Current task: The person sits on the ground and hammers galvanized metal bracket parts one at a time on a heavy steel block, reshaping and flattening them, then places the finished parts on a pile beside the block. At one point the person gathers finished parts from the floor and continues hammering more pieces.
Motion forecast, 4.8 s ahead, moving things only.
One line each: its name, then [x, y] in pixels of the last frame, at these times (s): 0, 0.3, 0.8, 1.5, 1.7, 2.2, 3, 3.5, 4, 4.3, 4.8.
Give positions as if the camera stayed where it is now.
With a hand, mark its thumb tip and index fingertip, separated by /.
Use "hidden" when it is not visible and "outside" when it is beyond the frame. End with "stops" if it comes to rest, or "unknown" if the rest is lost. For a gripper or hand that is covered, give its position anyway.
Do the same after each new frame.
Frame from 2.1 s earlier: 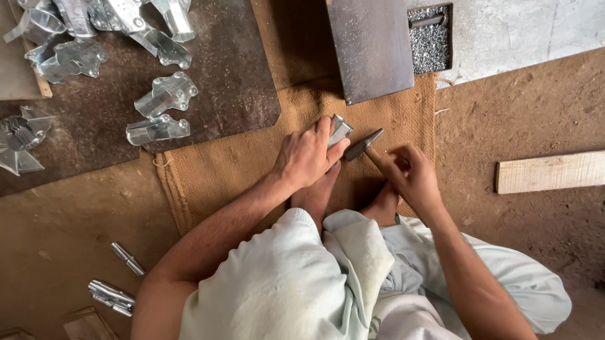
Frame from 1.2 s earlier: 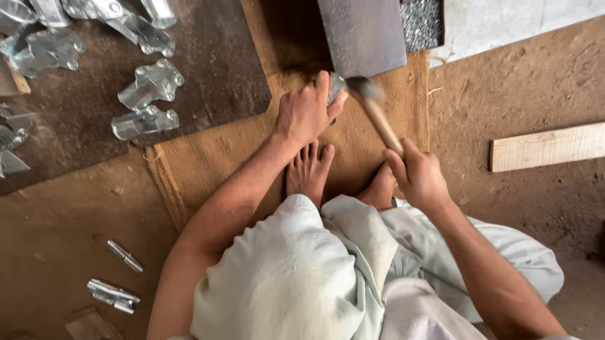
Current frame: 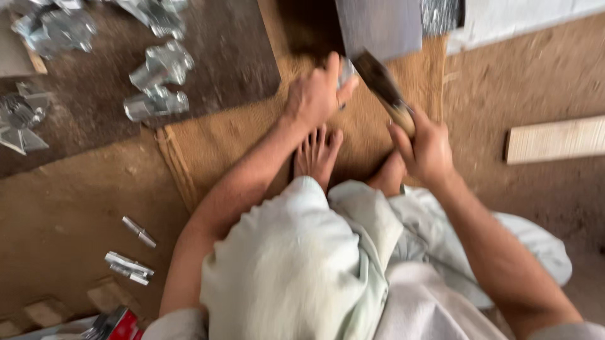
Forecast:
wooden-handled hammer: [393, 104] [421, 66] [417, 96] [454, 34] [454, 34] [454, 34] [454, 34] [454, 34] [413, 108] [445, 78] outside
galvanized metal bracket: [344, 76] [350, 66] [346, 64] [328, 90] [321, 88] [334, 89] [324, 67] [318, 96] outside outside outside
left hand: [354, 81]/[334, 67] [363, 73]/[340, 59] [357, 58]/[340, 40] [323, 83]/[326, 85] [311, 79]/[317, 84] [336, 80]/[331, 82] [344, 76]/[328, 67] [335, 110]/[333, 86] [368, 8]/outside [369, 9]/outside outside
right hand: [391, 126]/[400, 124] [406, 115]/[413, 113] [413, 133]/[418, 155] [391, 55]/[392, 47] [363, 24]/[365, 10] [354, 97]/[348, 93] [339, 92]/[339, 84] [345, 99]/[341, 85] [408, 147]/[423, 140] [418, 146]/[432, 144] [418, 77]/[442, 32]

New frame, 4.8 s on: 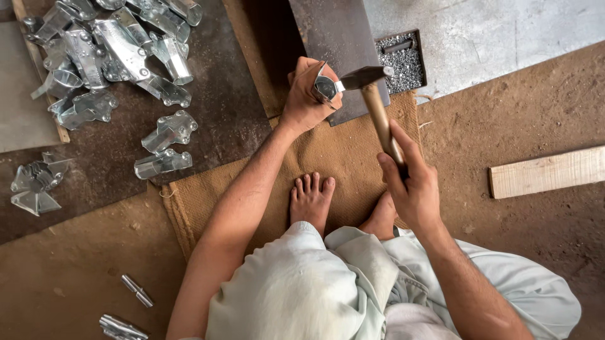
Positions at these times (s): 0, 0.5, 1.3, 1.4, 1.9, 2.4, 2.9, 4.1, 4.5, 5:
wooden-handled hammer: [376, 110] [382, 118] [381, 146] [382, 151] [367, 129] [398, 136] [387, 155] hidden [365, 170] [365, 170]
galvanized metal bracket: [326, 89] [310, 87] [315, 113] [315, 113] [313, 111] [317, 112] [311, 111] [348, 165] [336, 135] [326, 98]
left hand: [341, 96]/[333, 85] [327, 100]/[322, 88] [322, 121]/[319, 116] [322, 120]/[320, 117] [321, 113]/[319, 112] [325, 121]/[323, 117] [324, 126]/[318, 114] [345, 189]/[345, 180] [335, 151]/[321, 124] [325, 117]/[318, 80]
right hand: [380, 157]/[393, 124] [403, 160]/[409, 135] [390, 186]/[394, 195] [384, 178]/[393, 184] [386, 168]/[393, 175] [400, 166]/[417, 177] [386, 179]/[391, 177] [359, 174]/[345, 145] [392, 147]/[385, 136] [357, 145]/[356, 138]

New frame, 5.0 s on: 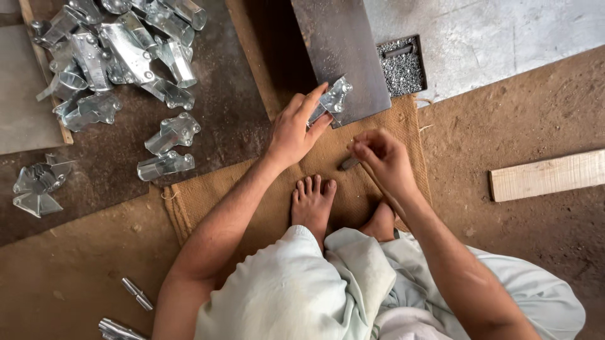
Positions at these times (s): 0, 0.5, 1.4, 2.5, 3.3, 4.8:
wooden-handled hammer: [369, 172] [369, 172] [382, 137] [377, 182] [372, 182] [409, 125]
galvanized metal bracket: [330, 100] [323, 78] [340, 98] [336, 108] [323, 93] [339, 111]
left hand: [329, 119]/[322, 82] [320, 99]/[311, 66] [338, 114]/[341, 81] [330, 124]/[336, 90] [318, 112]/[315, 79] [339, 122]/[338, 89]
right hand: [360, 148]/[359, 140] [345, 110]/[343, 102] [388, 177]/[393, 184] [385, 191]/[393, 205] [355, 106]/[364, 93] [401, 148]/[405, 152]

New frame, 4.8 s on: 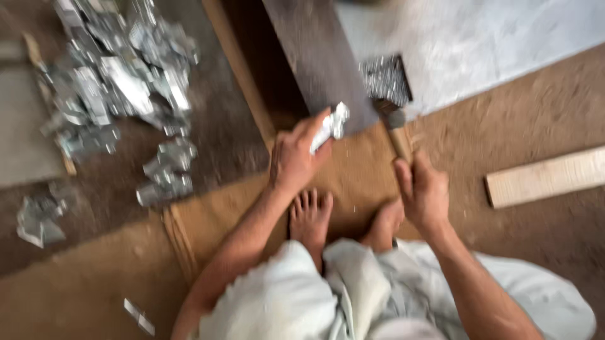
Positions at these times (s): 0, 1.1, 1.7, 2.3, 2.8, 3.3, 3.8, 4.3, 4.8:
wooden-handled hammer: [399, 137] [359, 210] [360, 191] [361, 173] [383, 170] [371, 148] [393, 143] [383, 157] [371, 194]
galvanized metal bracket: [329, 127] [325, 163] [272, 134] [287, 113] [315, 98] [320, 99] [320, 101] [319, 101] [306, 132]
left hand: [331, 138]/[327, 107] [324, 176]/[319, 150] [238, 115]/[256, 116] [260, 77]/[280, 84] [316, 79]/[309, 84] [327, 87]/[315, 89] [329, 86]/[314, 89] [328, 88]/[317, 83] [310, 110]/[304, 115]
right hand: [393, 159]/[397, 163] [373, 222]/[374, 221] [340, 114]/[342, 109] [360, 152]/[368, 159] [389, 209]/[395, 218] [384, 184]/[392, 190] [400, 169]/[411, 171] [388, 176]/[391, 189] [375, 175]/[374, 170]

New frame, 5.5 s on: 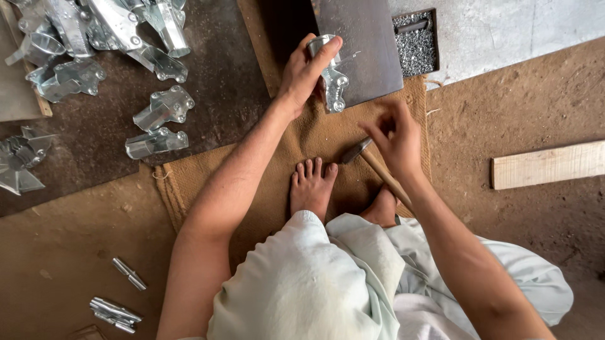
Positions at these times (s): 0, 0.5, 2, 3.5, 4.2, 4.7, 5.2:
wooden-handled hammer: [373, 165] [389, 132] [376, 181] [380, 162] [380, 162] [384, 157] [388, 163]
galvanized metal bracket: [164, 108] [164, 108] [164, 108] [262, 105] [334, 145] [336, 110] [339, 108]
left hand: [336, 47]/[327, 58] [342, 47]/[331, 60] outside [275, 110]/[265, 90] [342, 156]/[324, 144] [344, 120]/[325, 114] [345, 117]/[326, 109]
right hand: [363, 127]/[379, 107] [388, 170]/[393, 175] [391, 180]/[387, 176] [343, 117]/[349, 101] [350, 151]/[351, 133] [402, 169]/[413, 166] [409, 188]/[415, 188]

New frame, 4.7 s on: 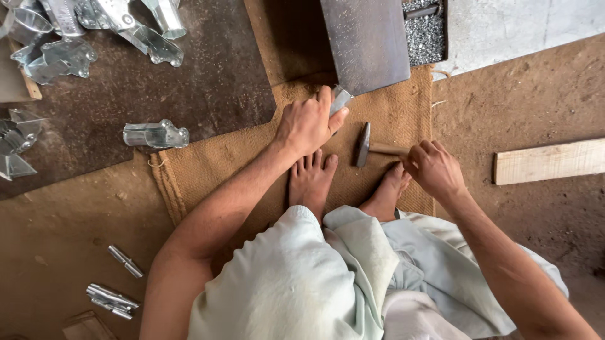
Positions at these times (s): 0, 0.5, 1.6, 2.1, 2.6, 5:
wooden-handled hammer: [386, 149] [390, 156] [369, 122] [415, 136] [443, 136] [369, 153]
galvanized metal bracket: [338, 99] [340, 101] [339, 103] [341, 102] [340, 101] [307, 131]
left hand: [347, 110]/[326, 104] [348, 107]/[328, 98] [341, 111]/[323, 87] [348, 108]/[327, 86] [346, 107]/[327, 90] [295, 107]/[295, 103]
right hand: [403, 162]/[415, 158] [410, 182]/[416, 182] [387, 161]/[399, 162] [410, 166]/[414, 160] [430, 180]/[444, 181] [375, 113]/[362, 123]

